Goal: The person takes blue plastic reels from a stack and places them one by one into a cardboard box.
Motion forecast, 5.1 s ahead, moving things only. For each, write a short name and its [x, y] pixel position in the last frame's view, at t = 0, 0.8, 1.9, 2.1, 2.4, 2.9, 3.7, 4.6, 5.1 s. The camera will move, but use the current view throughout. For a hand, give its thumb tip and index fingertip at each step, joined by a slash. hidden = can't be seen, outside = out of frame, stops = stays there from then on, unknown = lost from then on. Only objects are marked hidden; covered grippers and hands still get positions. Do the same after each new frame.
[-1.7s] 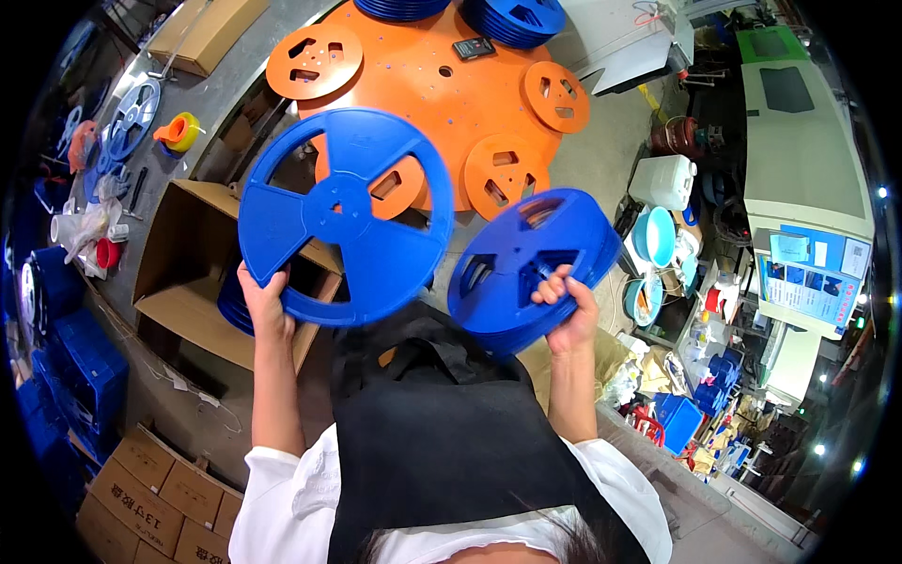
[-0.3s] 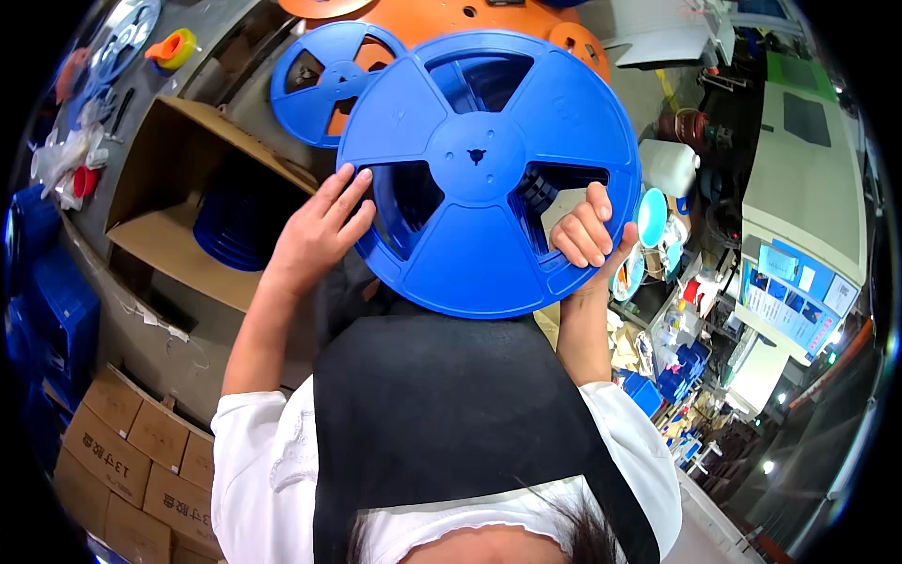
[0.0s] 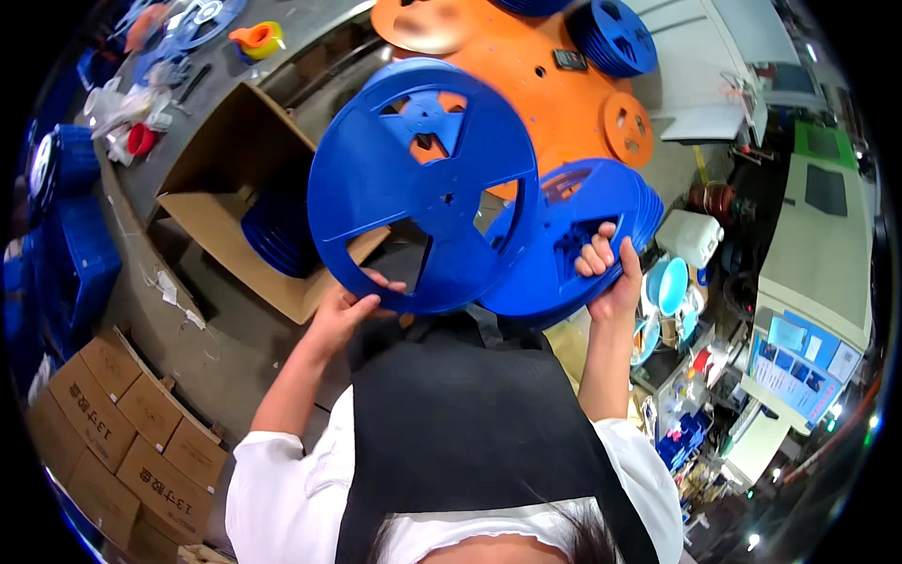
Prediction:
stack of blue plastic reels: [567, 245] [510, 241] [526, 241] [530, 240] [527, 212] [412, 202] [474, 215] [521, 248] [520, 242]
blue plastic reel: [440, 195] [278, 225] [292, 151] [297, 150] hidden hidden hidden hidden hidden
blue plastic reel: hidden hidden hidden hidden hidden [404, 199] [317, 232] [318, 212] [271, 199]
left hand: [380, 298]/[381, 279] [281, 303]/[278, 289] [316, 176]/[310, 175] [329, 172]/[310, 169] [338, 219]/[316, 209] [371, 294]/[379, 265] [338, 347]/[333, 338] [308, 316]/[304, 305] [295, 253]/[293, 243]
right hand: [629, 236]/[608, 228] [590, 245]/[573, 238] [594, 272]/[580, 264] [593, 272]/[579, 261] [607, 247]/[592, 239] [574, 219]/[549, 214] [534, 183]/[498, 183] [591, 253]/[567, 242] [585, 250]/[567, 243]

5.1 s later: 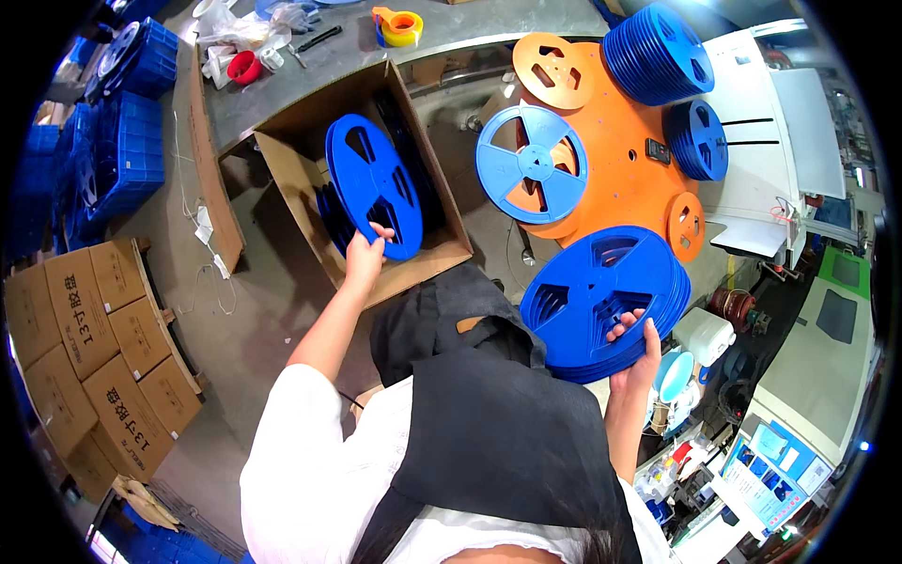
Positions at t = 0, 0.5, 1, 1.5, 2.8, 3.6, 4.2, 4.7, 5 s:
stack of blue plastic reels: [603, 300] [601, 311] [620, 293] [622, 260] [613, 279] [605, 283] [630, 263] [613, 268] [609, 276]
blue plastic reel: [376, 183] [389, 145] hidden hidden hidden hidden hidden hidden hidden
blue plastic reel: hidden hidden hidden [622, 259] [469, 190] [381, 146] hidden hidden hidden
blue plastic reel: hidden hidden hidden hidden hidden hidden [622, 254] [614, 264] [609, 273]
left hand: [381, 243]/[383, 232] [402, 180]/[400, 178] [415, 213]/[394, 189] [499, 260]/[534, 250] [416, 278]/[416, 262] [393, 182]/[390, 173] [428, 215]/[418, 177] [499, 261]/[534, 260] [497, 270]/[527, 268]
right hand: [652, 320]/[638, 311] [653, 341]/[633, 331] [676, 330]/[658, 318] [701, 338]/[692, 314] [679, 300]/[657, 286] [665, 306]/[643, 297] [699, 339]/[678, 309] [690, 349]/[678, 321] [685, 356]/[670, 328]

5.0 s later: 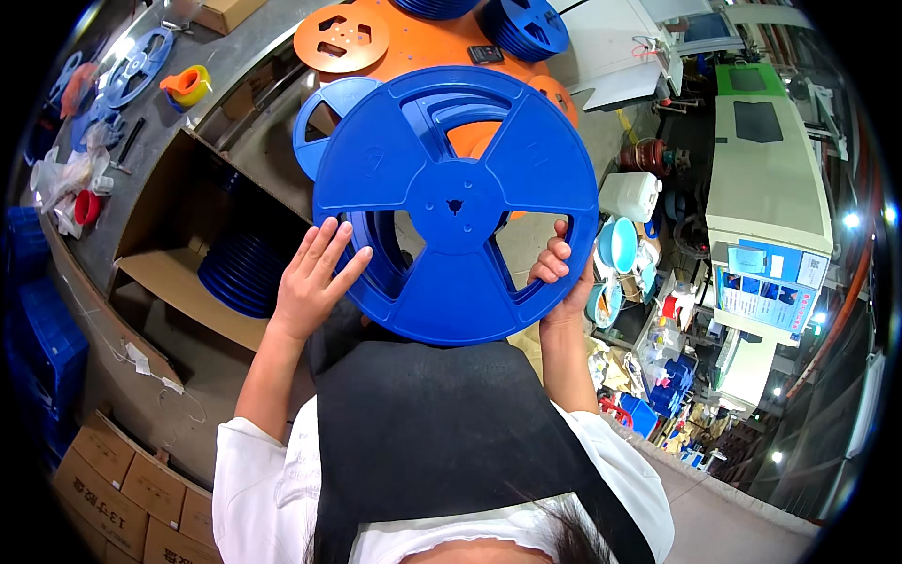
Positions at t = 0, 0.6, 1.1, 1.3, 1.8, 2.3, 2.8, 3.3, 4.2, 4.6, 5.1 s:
stack of blue plastic reels: [457, 207] [456, 206] [419, 205] [410, 211] [418, 223] [442, 225] [511, 219] [487, 212] [475, 223] [486, 215] [461, 201]
blue plastic reel: [455, 204] [433, 211] [391, 196] [393, 217] [406, 234] [423, 231] [326, 207] [310, 235] [211, 216] [240, 213] hidden
left hand: [344, 266]/[369, 249] [336, 271]/[344, 259] [312, 280]/[319, 262] [319, 303]/[327, 296] [329, 314]/[340, 309] [336, 299]/[349, 284] [320, 317]/[320, 308] [314, 340]/[313, 330] [238, 237]/[234, 235] [258, 222]/[229, 223] [308, 240]/[301, 206]
right hand: [593, 240]/[560, 221] [590, 241]/[545, 217] [549, 188]/[503, 178] [559, 211]/[510, 196] [561, 231]/[512, 218] [567, 240]/[519, 225] [579, 229]/[547, 214] [567, 209]/[530, 198] [553, 210]/[523, 206] [559, 216]/[532, 209] [583, 235]/[552, 215]

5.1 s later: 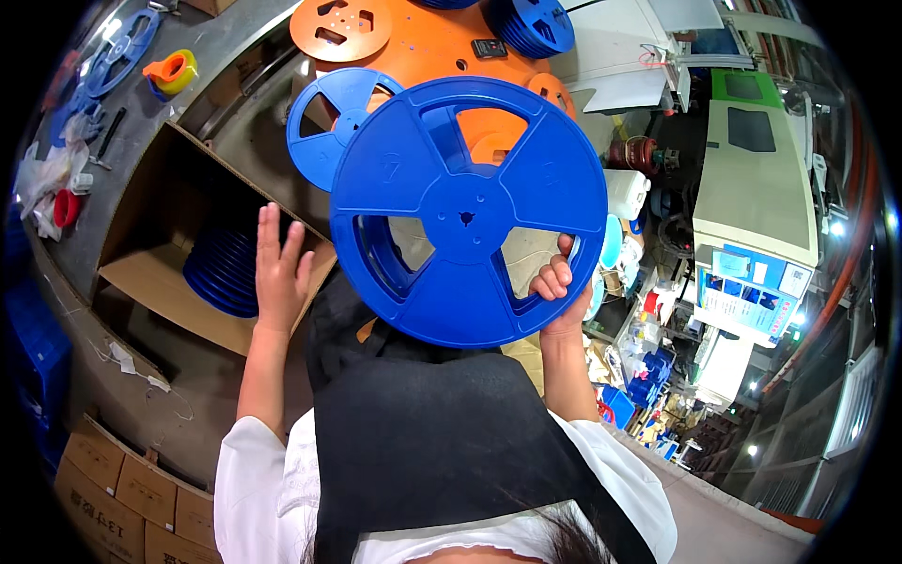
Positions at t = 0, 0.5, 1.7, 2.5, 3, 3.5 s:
stack of blue plastic reels: [468, 214] [462, 241] [448, 235] [353, 135] [343, 143] [338, 144]
left hand: [306, 251]/[301, 219] [332, 269]/[361, 255] [353, 263]/[357, 245] [308, 174]/[307, 169] [308, 187]/[295, 196] [307, 195]/[283, 203]
right hand: [589, 255]/[561, 235] [586, 274]/[557, 258] [560, 270]/[510, 254] [508, 362]/[503, 355] [500, 368]/[500, 363] [510, 352]/[509, 346]

